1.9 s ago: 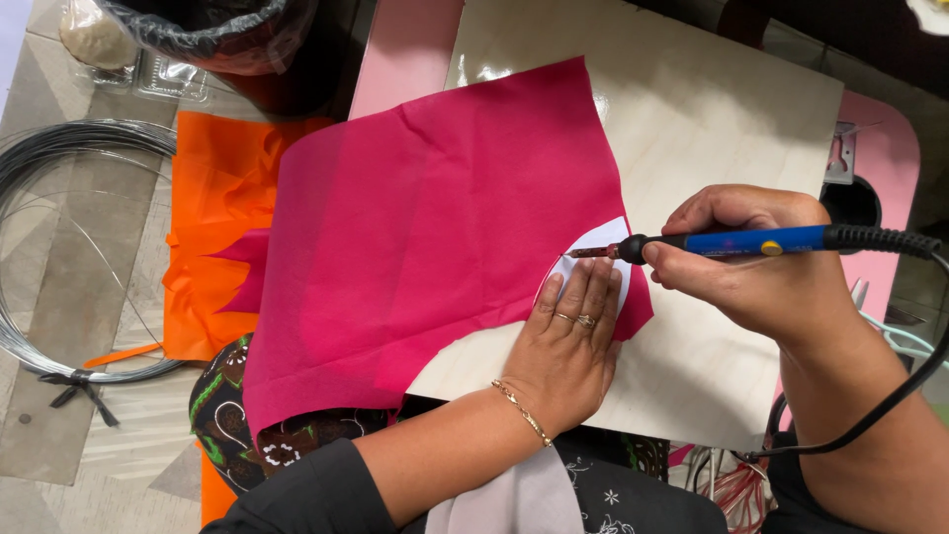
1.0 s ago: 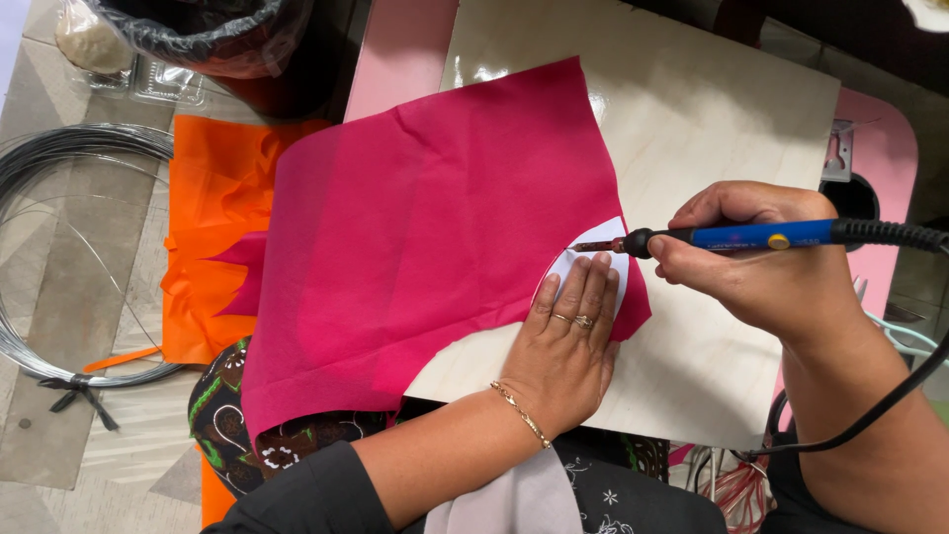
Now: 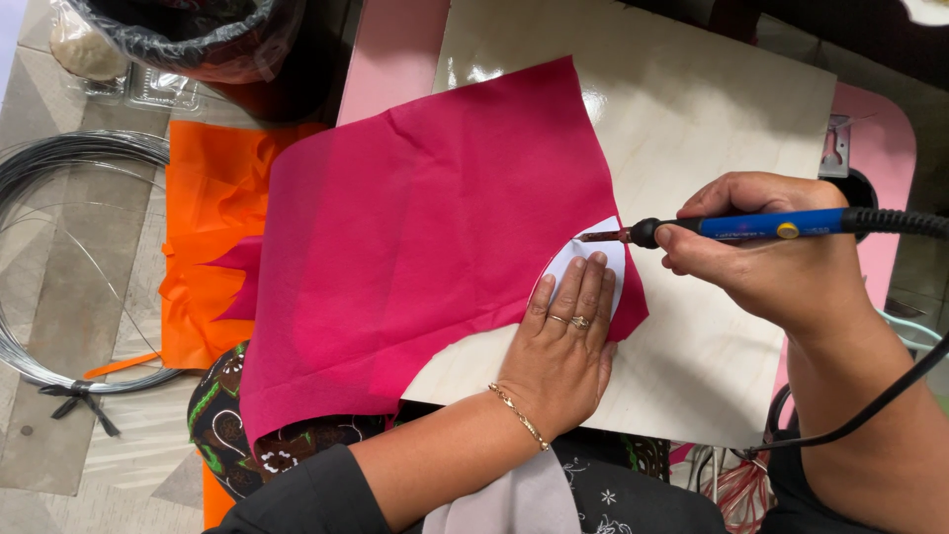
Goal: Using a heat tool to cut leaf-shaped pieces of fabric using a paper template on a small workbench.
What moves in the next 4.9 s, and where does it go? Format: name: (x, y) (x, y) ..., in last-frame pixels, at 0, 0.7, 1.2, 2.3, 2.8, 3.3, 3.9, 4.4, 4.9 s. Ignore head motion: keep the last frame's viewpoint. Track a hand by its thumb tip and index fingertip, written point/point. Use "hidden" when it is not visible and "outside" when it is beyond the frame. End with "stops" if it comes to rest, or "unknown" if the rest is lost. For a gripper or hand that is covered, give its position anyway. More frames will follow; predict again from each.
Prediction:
blue soldering iron: (733, 227) (744, 223) (753, 221) (772, 216) (775, 231) (763, 233) (771, 229) (780, 224) (784, 228)
left hand: (613, 345)/(611, 273) (614, 345)/(612, 272) (615, 344)/(613, 273) (614, 342)/(614, 272) (637, 351)/(613, 269) (645, 327)/(615, 252) stops
right hand: (655, 232)/(680, 231) (670, 224)/(695, 226) (679, 221)/(702, 226) (696, 212)/(722, 217) (696, 224)/(722, 226) (688, 228)/(715, 227) (696, 223)/(721, 224) (703, 217)/(730, 218) (707, 218)/(735, 219)

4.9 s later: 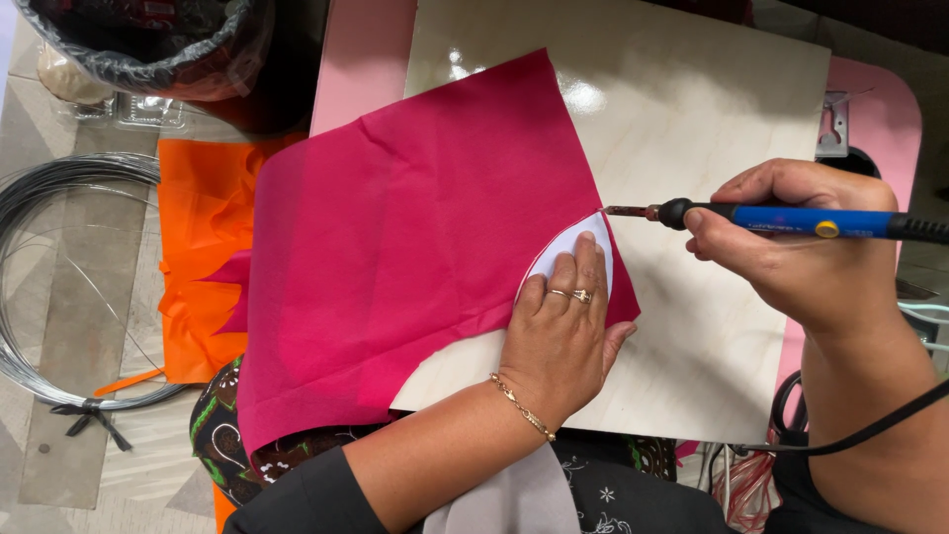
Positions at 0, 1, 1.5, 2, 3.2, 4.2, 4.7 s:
blue soldering iron: (765, 218) (772, 215) (774, 216) (771, 230) (731, 312) (742, 346) (780, 318)
white leaf-shaped paper template: (568, 263) (568, 263) (568, 263) (568, 263) (568, 263) (568, 263) (563, 292)
left hand: (630, 325)/(594, 246) (631, 325)/(595, 246) (631, 324)/(597, 247) (632, 325)/(597, 247) (636, 321)/(602, 248) (637, 322)/(602, 253) (595, 352)/(585, 305)
right hand: (685, 211)/(714, 211) (691, 208)/(720, 211) (695, 209)/(723, 212) (694, 221)/(725, 220) (677, 278)/(717, 288) (703, 305)/(737, 318) (773, 288)/(781, 287)

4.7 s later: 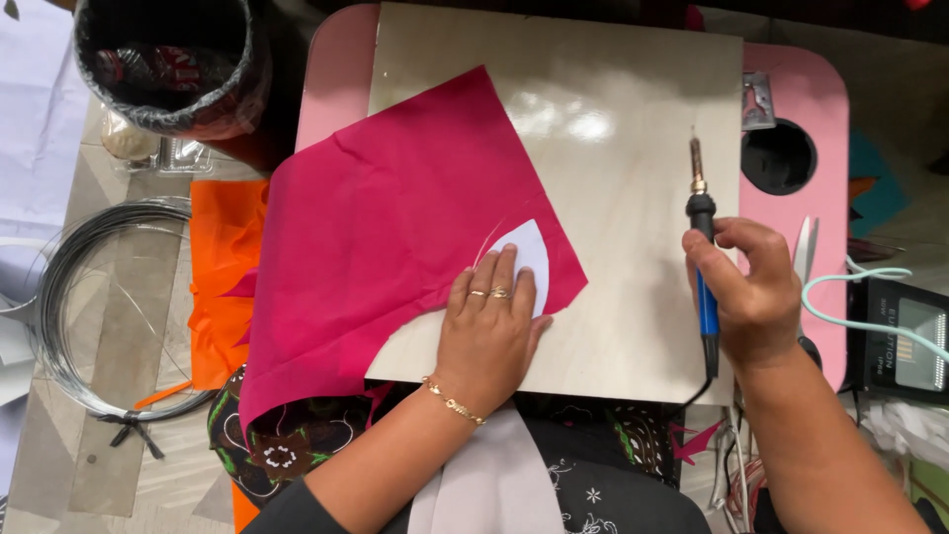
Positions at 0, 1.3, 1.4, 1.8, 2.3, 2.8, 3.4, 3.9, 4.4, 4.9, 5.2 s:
blue soldering iron: (704, 267) (747, 163) stops
white leaf-shaped paper template: (517, 270) (505, 287) (505, 292) (497, 331) (421, 436) (490, 416) (466, 321) (459, 335) (443, 310) (462, 331) (517, 367)
magenta fabric sheet: (400, 230) (400, 230) (400, 230) (400, 230) (400, 230) (395, 229) (391, 205) (386, 214) stops
magenta fabric leaf piece: hidden hidden hidden hidden (504, 329) (530, 308) (554, 375) outside outside outside outside
triangular magenta fabric scrap: hidden hidden hidden (605, 287) (612, 302) (619, 318) (636, 305) stops
left hand: (546, 318)/(526, 272) (530, 390)/(515, 347) (526, 403)/(515, 356) (458, 410)/(466, 404) (316, 368)/(380, 364) (524, 365)/(507, 348) (433, 252)/(466, 237) (434, 263)/(466, 237) (435, 251)/(463, 227) (443, 251)/(473, 231) (495, 313)/(503, 294)
right hand: (695, 241)/(695, 236) (704, 227)/(694, 197) (606, 294)/(597, 261) (582, 322)/(608, 295) (509, 400)/(518, 331) (601, 345)/(619, 291) (559, 431)/(545, 415) outside outside (683, 182)/(690, 160) (524, 372)/(534, 311)

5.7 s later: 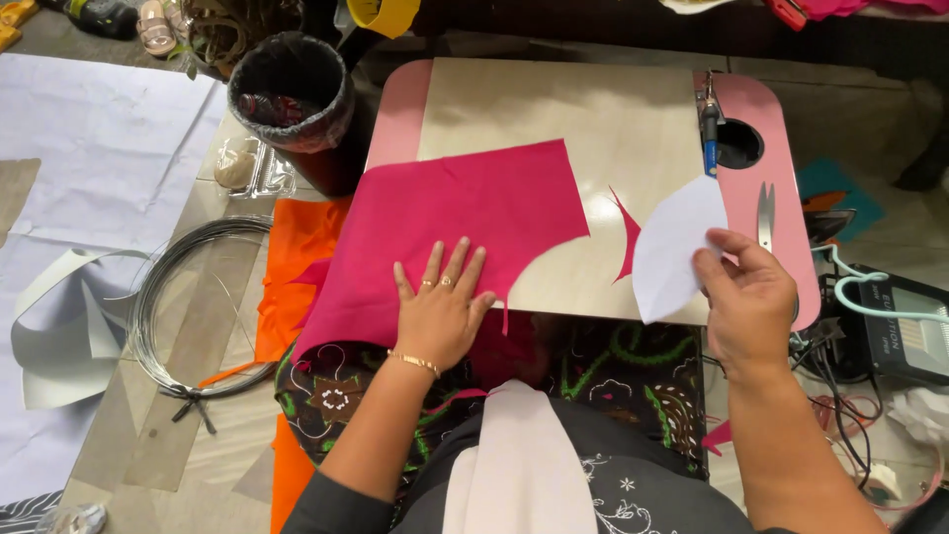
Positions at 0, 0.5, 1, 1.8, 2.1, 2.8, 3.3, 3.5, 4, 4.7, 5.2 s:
white leaf-shaped paper template: (678, 249) (566, 186) (720, 240) (621, 233) (591, 210) stops
magenta fabric sheet: (442, 237) (423, 249) (460, 183) (425, 183) (423, 186) (404, 211) stops
black-handled scissors: (765, 237) (765, 237) (765, 237) (765, 237) (765, 237) (754, 297) (566, 294) (546, 277) (525, 245) (530, 250) (583, 270)
left hand: (493, 293)/(483, 252) (511, 277)/(511, 238) (482, 159)/(491, 128) (491, 247)/(488, 208) (490, 248)/(484, 210) (490, 247)/(476, 210) (494, 251)/(472, 212) (495, 251)/(471, 211) (487, 257)/(467, 218) (490, 257)/(478, 220) (483, 250)/(474, 210)
right hand: (701, 254)/(715, 235) (580, 198)/(600, 172) (721, 261)/(750, 243) (642, 233)/(649, 213) (698, 244)/(701, 234) (761, 330)/(779, 308) (581, 327)/(557, 315) (567, 285)/(536, 301) (531, 240)/(527, 277) (513, 260)/(528, 276) (580, 309)/(590, 289)

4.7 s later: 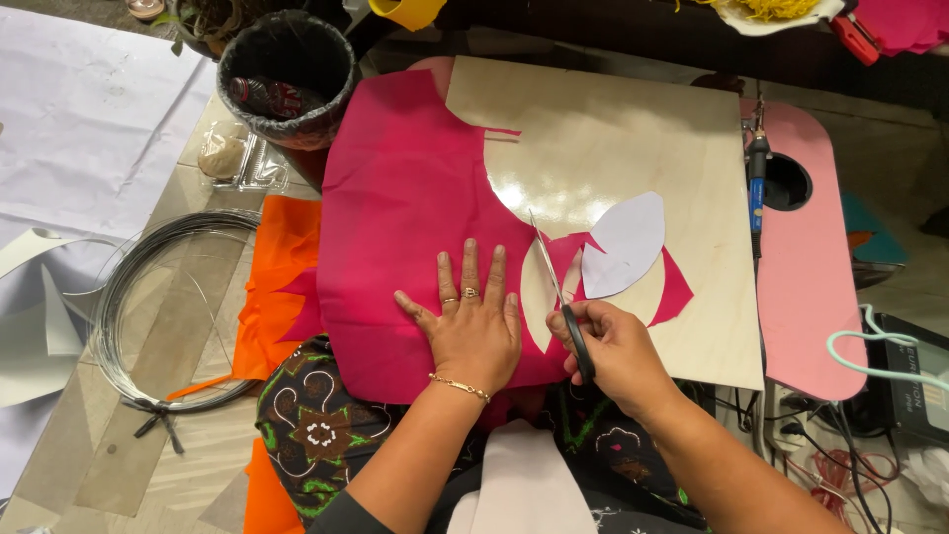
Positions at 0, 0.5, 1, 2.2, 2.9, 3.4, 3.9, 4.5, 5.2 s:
white leaf-shaped paper template: (623, 245) (623, 245) (623, 245) (623, 245) (598, 323) (664, 286) (534, 267) (532, 261) (541, 313)
magenta fabric sheet: (411, 240) (411, 240) (408, 211) (415, 214) (409, 215) (468, 206) stops
black-handled scissors: (562, 300) (622, 328) (691, 446) (828, 317) stops
triangular magenta fabric scrap: (673, 291) (673, 291) (673, 291) (656, 321) hidden hidden hidden hidden hidden
ragged magenta fabric strip: (565, 264) (565, 264) (598, 346) (611, 359) (650, 451) stops
left hand: (512, 298)/(499, 252) (505, 290)/(495, 241) (495, 258)/(487, 216) (507, 262)/(500, 220) (506, 252)/(493, 210) (531, 293)/(517, 246) (532, 296)/(522, 249) (537, 283)/(533, 238) (541, 347)/(546, 344)
right hand: (543, 312)/(555, 326) (616, 373)/(625, 346) (714, 514)/(684, 444) (645, 343)/(655, 331) (589, 388)/(579, 366) (679, 349)/(660, 356) (605, 326)/(577, 288) (588, 331)/(584, 316) (589, 328)/(588, 313)

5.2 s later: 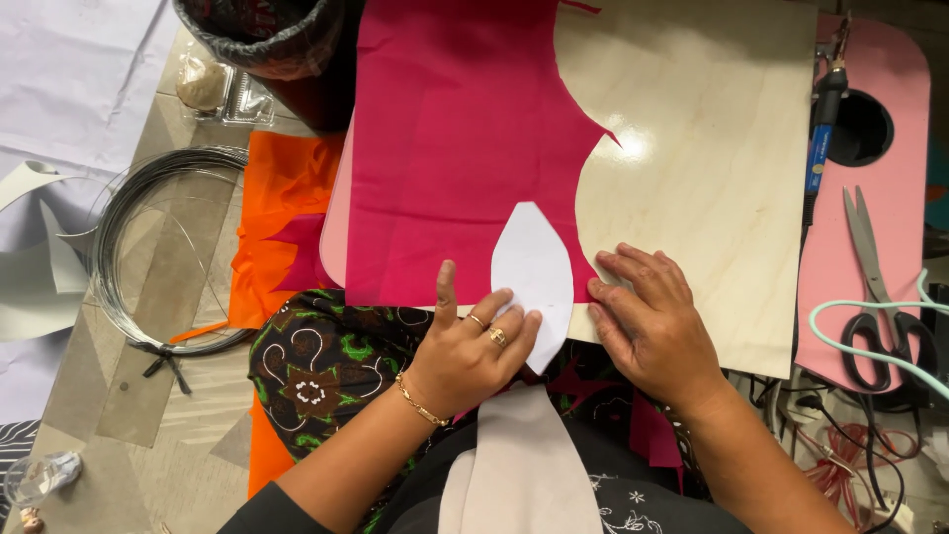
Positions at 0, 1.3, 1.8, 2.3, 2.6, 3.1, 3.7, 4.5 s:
white leaf-shaped paper template: (532, 285) (528, 224) (535, 219) (543, 219) (546, 232) stops
left hand: (529, 325)/(536, 322) (546, 272)/(534, 193) (548, 269)/(550, 189) (554, 263)/(559, 174) (559, 263)/(551, 182) (534, 254)/(543, 182) (547, 275)/(547, 185) (553, 274)/(557, 189)
right hand: (587, 304)/(588, 286) (588, 307)/(584, 286) (588, 304)/(591, 292) (596, 302)/(597, 281) (566, 311)/(560, 285) (606, 297)/(607, 266) (599, 295)/(592, 277) (598, 295)/(589, 280)

